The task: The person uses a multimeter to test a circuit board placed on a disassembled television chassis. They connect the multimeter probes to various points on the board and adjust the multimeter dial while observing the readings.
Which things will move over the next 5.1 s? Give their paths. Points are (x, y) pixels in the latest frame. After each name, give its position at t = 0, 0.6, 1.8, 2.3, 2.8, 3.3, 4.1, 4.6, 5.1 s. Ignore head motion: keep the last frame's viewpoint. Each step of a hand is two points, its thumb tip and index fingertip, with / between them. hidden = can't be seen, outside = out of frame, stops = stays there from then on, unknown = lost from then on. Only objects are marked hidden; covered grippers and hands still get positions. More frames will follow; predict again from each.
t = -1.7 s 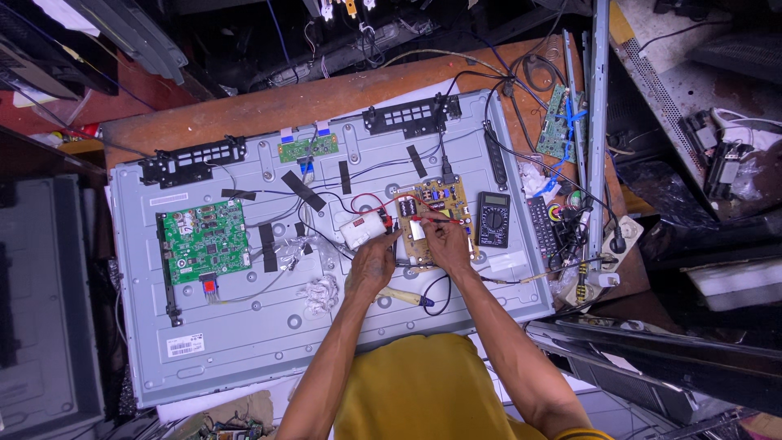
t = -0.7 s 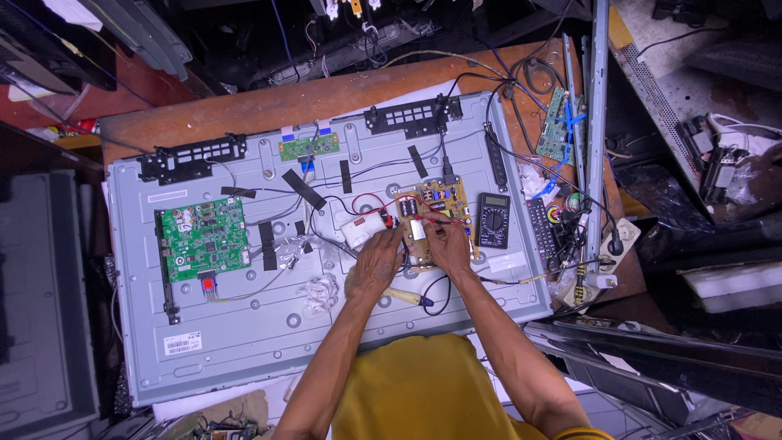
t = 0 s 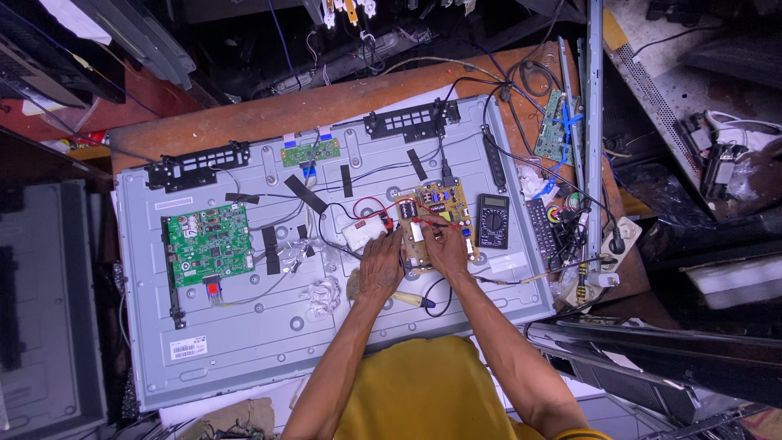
red test probe with lead: (436, 224) (439, 223) (424, 226) (423, 226) (424, 226) (424, 226) (434, 227) (409, 256) (409, 282)
black test probe with lead: (401, 243) (401, 244) (402, 242) (402, 243) (404, 243) (404, 244) (389, 249) (399, 265) (395, 304)
left hand: (402, 247)/(401, 229) (400, 245)/(402, 229) (399, 250)/(405, 232) (400, 251)/(405, 232) (401, 251)/(405, 231) (401, 251)/(406, 230) (380, 239)/(385, 220) (414, 257)/(414, 243) (399, 290)/(411, 279)
right hand: (421, 226)/(419, 220) (423, 226)/(420, 219) (415, 228)/(412, 222) (415, 228)/(412, 222) (416, 229)/(414, 222) (417, 229)/(414, 223) (423, 225)/(421, 239) (406, 262)/(407, 283) (393, 312)/(400, 317)

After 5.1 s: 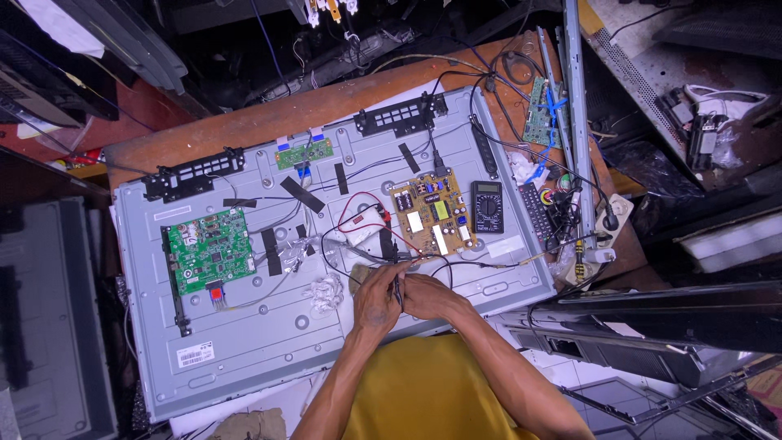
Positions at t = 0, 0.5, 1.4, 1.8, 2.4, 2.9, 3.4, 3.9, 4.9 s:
small white tester box: (363, 226) (363, 226) (363, 226) (364, 228) (365, 221) (361, 226) (360, 220) (361, 218) (527, 224)
red test probe with lead: (409, 266) (411, 263) (287, 288) (288, 293) (345, 236) (347, 227) (350, 206) (331, 236) (414, 199)
black test probe with lead: (397, 288) (398, 290) (234, 272) (235, 297) (345, 232) (352, 229) (348, 230) (312, 237) (398, 241)
left hand: (400, 274)/(411, 263) (402, 274)/(413, 265) (253, 284)/(247, 277) (250, 293)/(244, 283) (349, 235)/(351, 217) (353, 231)/(357, 215) (350, 235)/(349, 216) (318, 221)/(319, 226) (407, 221)/(410, 219)
right hand: (396, 300)/(404, 304) (399, 298)/(405, 304) (389, 243)/(389, 229) (387, 220)/(383, 212) (379, 214)/(378, 209) (373, 210)/(375, 208) (363, 209)/(361, 203) (344, 241)/(322, 221) (529, 225)/(521, 227)

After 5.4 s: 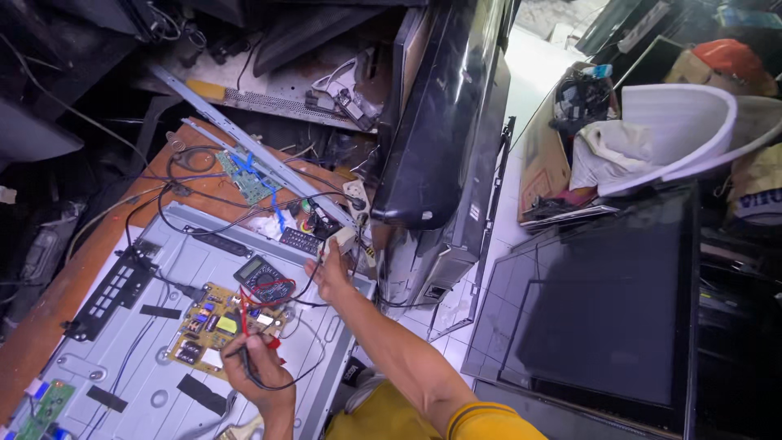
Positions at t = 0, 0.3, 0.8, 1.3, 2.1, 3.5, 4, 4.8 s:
black digital multimeter: (265, 282) (265, 282) (265, 282) (260, 279) (151, 439) (131, 435) (128, 437) (124, 439)
red test probe with lead: (244, 320) (232, 321) (188, 343) outside outside outside outside outside
black test probe with lead: (246, 359) (237, 360) (200, 390) outside outside outside outside outside
left hand: (251, 339)/(249, 337) (241, 339)/(239, 338) (202, 369)/(204, 367) outside outside outside outside outside
right hand: (335, 237)/(327, 244) (322, 237)/(338, 239) (267, 280)/(286, 246) (263, 290)/(272, 264) outside/(163, 407) (178, 429)/(140, 429) stops

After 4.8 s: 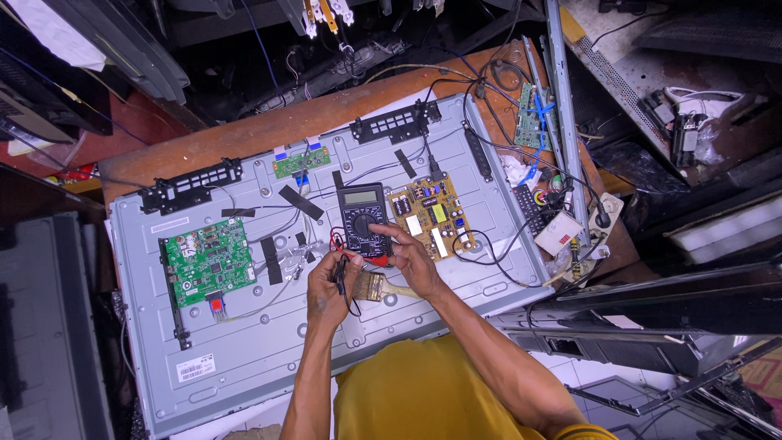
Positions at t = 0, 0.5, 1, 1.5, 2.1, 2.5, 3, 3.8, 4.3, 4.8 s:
red test probe with lead: (375, 260) (374, 259) (375, 259) (371, 251) (374, 253) (374, 254) (375, 255) (378, 250) (371, 239) (372, 240)
right hand: (395, 250)/(371, 229) (394, 248)/(370, 228) (394, 248)/(372, 227) (391, 253)/(371, 229) (383, 259)/(370, 228) (378, 258)/(370, 228) (376, 259)/(372, 230) (377, 253)/(382, 245) (394, 239)/(381, 227) (390, 257)/(382, 228)

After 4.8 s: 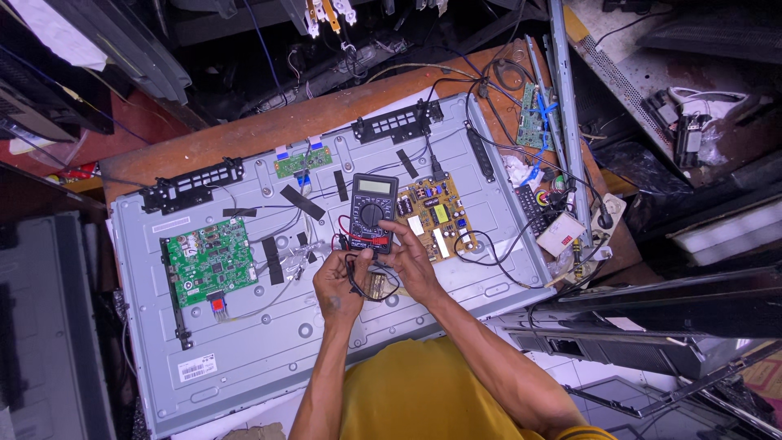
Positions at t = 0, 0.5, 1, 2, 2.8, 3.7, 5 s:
black digital multimeter: (373, 214) (372, 212) (369, 214) (367, 238) stops
red test probe with lead: (373, 241) (367, 240) (367, 242) (369, 253) (370, 256) (409, 251) (441, 267)
black test probe with lead: (351, 274) (355, 276) (352, 274) (318, 287) (351, 302) (410, 287) (439, 285)
looped black cable: (475, 247) (475, 247) (475, 247) (475, 247) (475, 247) (475, 247) (500, 208)
left hand: (367, 251)/(365, 257) (370, 250)/(371, 258) (364, 247)/(368, 263) (336, 265)/(330, 257) (355, 294)/(354, 263) (424, 271)/(435, 259) (450, 277)/(434, 238)
right hand: (391, 258)/(383, 228) (377, 262)/(375, 223) (371, 264)/(372, 227) (374, 254)/(376, 228) (371, 262)/(373, 236) (416, 273)/(412, 238) (505, 235)/(502, 222)

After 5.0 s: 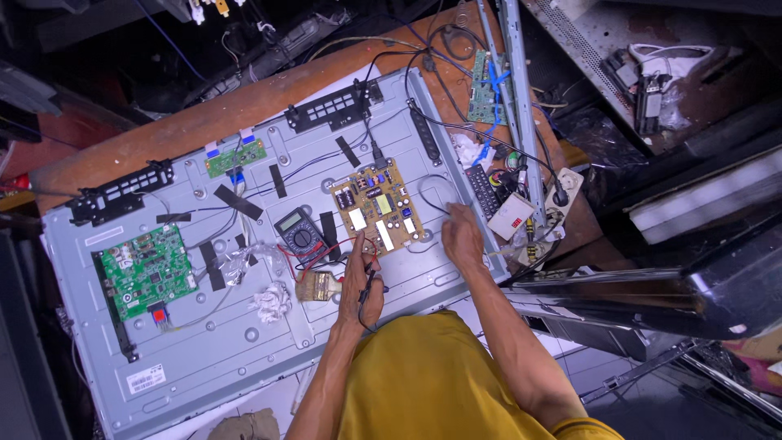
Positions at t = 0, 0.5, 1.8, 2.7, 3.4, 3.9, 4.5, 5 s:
red test probe with lead: (369, 266) (382, 268) (392, 265) (397, 265) (406, 283) (390, 264) (380, 260) (372, 262)
black test probe with lead: (367, 286) (380, 282) (388, 282) (377, 284) (395, 266) (408, 265) (410, 251) (378, 219)
left hand: (377, 276)/(360, 235) (390, 282)/(377, 237) (403, 286)/(380, 239) (393, 271)/(385, 253) (407, 298)/(394, 283) (403, 281)/(392, 281) (382, 266)/(389, 260) (375, 243)/(378, 254)
right hand: (448, 222)/(446, 209) (413, 252)/(402, 245) (399, 273)/(390, 262) (407, 267)/(397, 262) (403, 280)/(392, 275) (403, 265)/(392, 253) (406, 257)/(402, 242) (378, 201)/(375, 198)

